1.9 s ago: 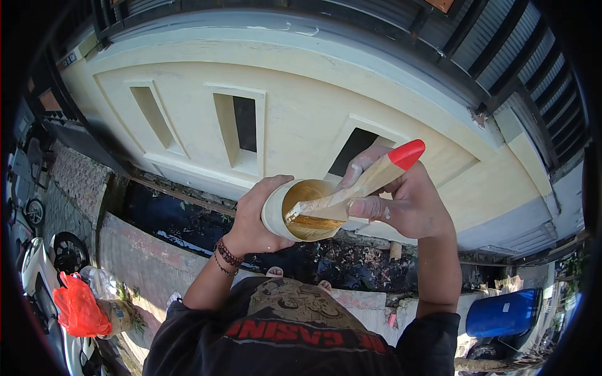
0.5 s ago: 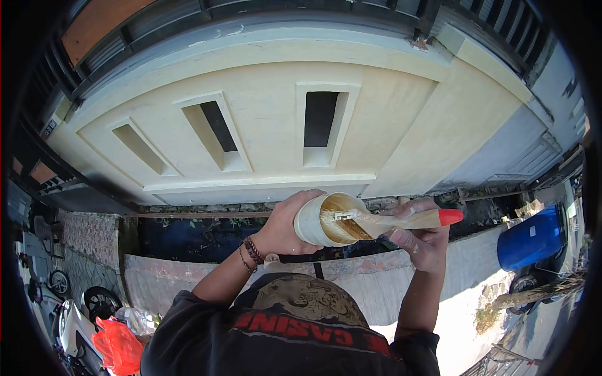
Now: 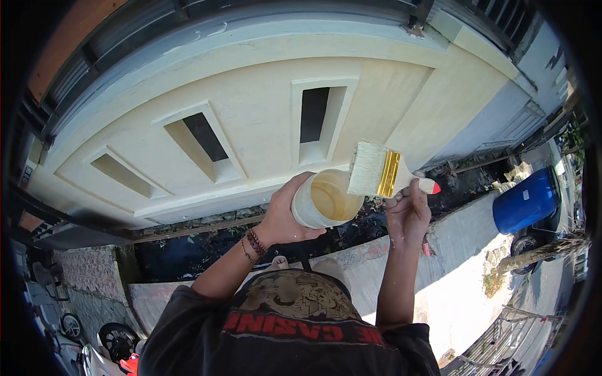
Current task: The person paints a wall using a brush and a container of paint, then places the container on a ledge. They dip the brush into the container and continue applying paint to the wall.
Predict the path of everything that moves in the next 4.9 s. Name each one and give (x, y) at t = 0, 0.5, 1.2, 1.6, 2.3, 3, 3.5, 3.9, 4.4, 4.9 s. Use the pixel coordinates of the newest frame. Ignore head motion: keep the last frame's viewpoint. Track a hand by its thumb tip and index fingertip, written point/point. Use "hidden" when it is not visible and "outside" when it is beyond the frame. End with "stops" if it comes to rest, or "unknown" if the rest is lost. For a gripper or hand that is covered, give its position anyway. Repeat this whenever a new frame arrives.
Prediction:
white plastic paint container: (326, 199) (296, 194) (301, 192) (290, 201) (293, 196) (284, 203) (281, 204) (291, 194) (252, 206) (209, 215)
wooden paintbrush with red tip: (394, 176) (407, 123) (385, 66) (428, 67) (396, 58) (419, 63) (407, 72) (328, 80) (332, 65) (385, 64)
left hand: (325, 232)/(315, 175) (309, 221)/(286, 175) (332, 213)/(318, 184) (323, 220)/(309, 195) (326, 220)/(307, 188) (315, 226)/(302, 197) (313, 227)/(299, 196) (327, 215)/(315, 193) (291, 227)/(281, 204) (240, 238)/(230, 209)
right hand: (415, 181)/(413, 170) (416, 137)/(418, 131) (378, 79)/(383, 68) (425, 72)/(430, 69) (391, 66)/(396, 58) (406, 68)/(414, 63) (406, 79)/(410, 76) (333, 94)/(336, 87) (325, 80)/(326, 72) (379, 72)/(382, 69)

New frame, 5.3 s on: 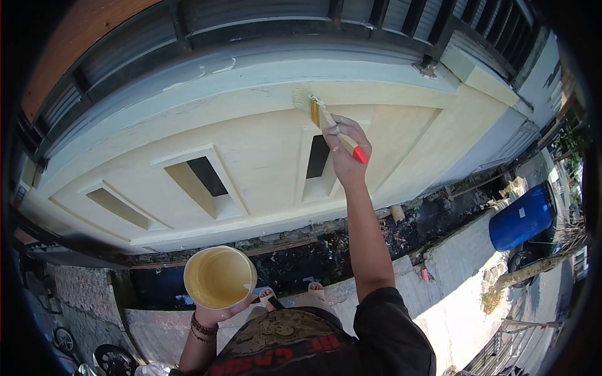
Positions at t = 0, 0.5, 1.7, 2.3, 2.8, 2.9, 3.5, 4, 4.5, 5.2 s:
white plastic paint container: (220, 278) (231, 275) (268, 267) (251, 269) (260, 263) (262, 262) (245, 270) (217, 272) (208, 275) (199, 281)
wooden paintbrush with red tip: (327, 120) (298, 141) (368, 111) (403, 108) (359, 128) (368, 121) (315, 122) (295, 108) (317, 112) (366, 103)
left hand: (252, 300)/(243, 271) (266, 296)/(251, 268) (305, 291)/(277, 254) (290, 295)/(259, 253) (293, 288)/(267, 247) (295, 289)/(273, 248) (282, 295)/(261, 257) (251, 297)/(228, 260) (241, 299)/(218, 262) (232, 308)/(208, 268)
right hand: (328, 134)/(331, 131) (303, 157)/(305, 153) (372, 126)/(374, 119) (405, 120)/(410, 117) (357, 139)/(363, 133) (366, 132)/(372, 127) (321, 134)/(325, 127) (302, 126)/(302, 118) (314, 131)/(316, 123) (370, 108)/(378, 104)

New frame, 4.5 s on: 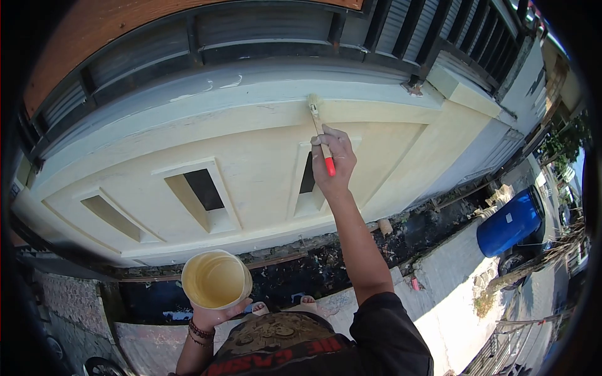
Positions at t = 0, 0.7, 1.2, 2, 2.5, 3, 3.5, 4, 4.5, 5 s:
white plastic paint container: (216, 280) (208, 286) (195, 285) (187, 287) (188, 288) (184, 295) (183, 299) (191, 296) (203, 294) (222, 290)
wooden paintbrush with red tip: (320, 129) (361, 121) (333, 122) (376, 126) (314, 134) (359, 125) (373, 129) (354, 125) (293, 148) (356, 141)
left hand: (248, 303)/(226, 268) (242, 312)/(217, 273) (227, 310)/(202, 272) (221, 311)/(192, 272) (220, 317)/(193, 275) (216, 319)/(187, 280) (216, 320)/(193, 290) (225, 322)/(195, 281) (237, 320)/(206, 278) (259, 311)/(223, 274)
right hand: (316, 146)/(319, 139) (365, 125)/(372, 122) (333, 136)/(336, 129) (383, 130)/(390, 135) (319, 137)/(328, 135) (357, 128)/(363, 126) (370, 136)/(374, 131) (353, 133)/(357, 128) (295, 157)/(297, 153) (349, 152)/(352, 147)

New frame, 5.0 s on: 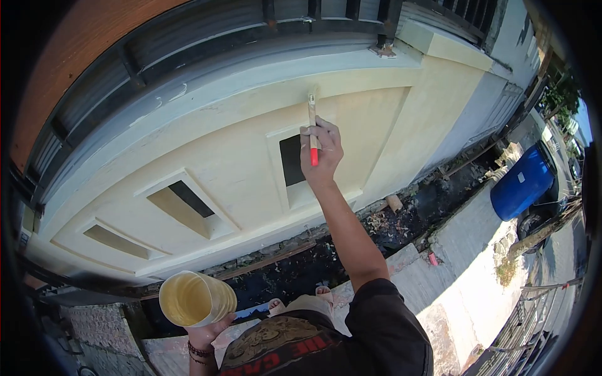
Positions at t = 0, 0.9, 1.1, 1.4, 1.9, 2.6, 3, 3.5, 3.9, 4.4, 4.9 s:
white plastic paint container: (196, 300) (269, 277) (275, 280) (262, 293) (206, 308) (166, 310) (164, 309) (162, 305) (166, 303) (169, 308) (167, 317)
wooden paintbrush with red tip: (312, 120) (409, 89) (341, 103) (288, 121) (238, 125) (211, 143) (239, 115) (291, 115) (293, 127) (238, 139) (308, 233)
left hand: (234, 319)/(195, 284) (311, 288)/(266, 259) (319, 288)/(290, 264) (310, 306)/(275, 276) (246, 325)/(222, 297) (197, 330)/(170, 299) (193, 329)/(167, 298) (192, 326)/(166, 294) (197, 326)/(175, 294) (200, 331)/(176, 298) (192, 342)/(168, 304)
right hand: (307, 134)/(308, 128) (404, 97)/(406, 91) (333, 124)/(336, 113) (289, 137)/(292, 128) (244, 147)/(235, 142) (218, 151)/(215, 148) (245, 132)/(235, 128) (288, 124)/(287, 121) (292, 137)/(298, 135) (240, 149)/(245, 149) (317, 235)/(320, 231)

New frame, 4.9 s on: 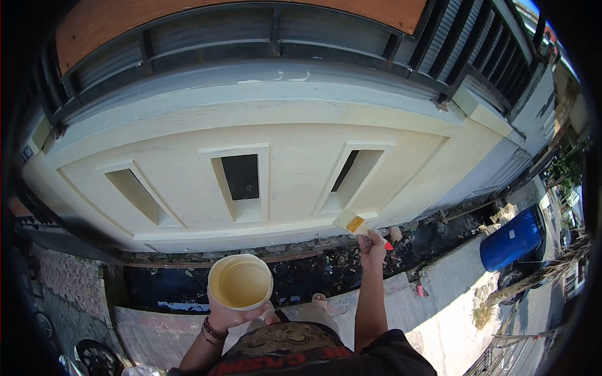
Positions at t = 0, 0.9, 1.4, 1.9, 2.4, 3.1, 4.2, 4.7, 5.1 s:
white plastic paint container: (241, 282) (353, 366) (385, 372) outside outside outside outside outside outside
wooden paintbrush with red tip: (363, 229) (436, 310) (457, 365) outside outside outside outside outside outside
left hand: (268, 310)/(245, 268) outside/(343, 355) outside/(372, 366) outside outside outside outside outside outside
right hand: (371, 231)/(373, 229) (452, 312)/(449, 305) (478, 360)/(479, 347) outside outside outside outside outside outside

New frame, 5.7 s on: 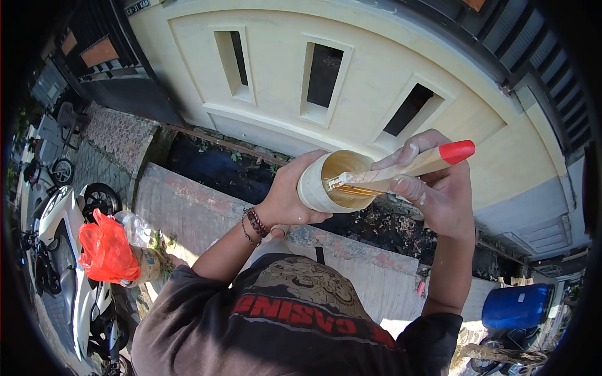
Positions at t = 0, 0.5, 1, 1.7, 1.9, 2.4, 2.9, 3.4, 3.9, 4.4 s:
white plastic paint container: (337, 182) (358, 180) (384, 172) (408, 130) (415, 129) (430, 147) (441, 138) (444, 130) (402, 148) (398, 163)
wooden paintbrush with red tip: (378, 179) (397, 190) (425, 154) (457, 124) (460, 131) (469, 163) (463, 176) (460, 171) (434, 174) (421, 175)
left hand: (331, 215)/(329, 156) (353, 220)/(360, 157) (373, 195)/(389, 150) (396, 148)/(410, 116) (408, 150)/(416, 114) (430, 172)/(428, 135) (447, 164)/(438, 127) (446, 155)/(445, 122) (410, 168)/(405, 146) (405, 181)/(401, 152)
right hand: (388, 185)/(396, 159) (385, 230)/(405, 195) (438, 148)/(438, 141) (475, 123)/(479, 121) (477, 129)/(474, 125) (479, 167)/(476, 161) (470, 185)/(469, 177) (467, 179)/(465, 175) (438, 180)/(438, 176) (425, 180)/(426, 178)

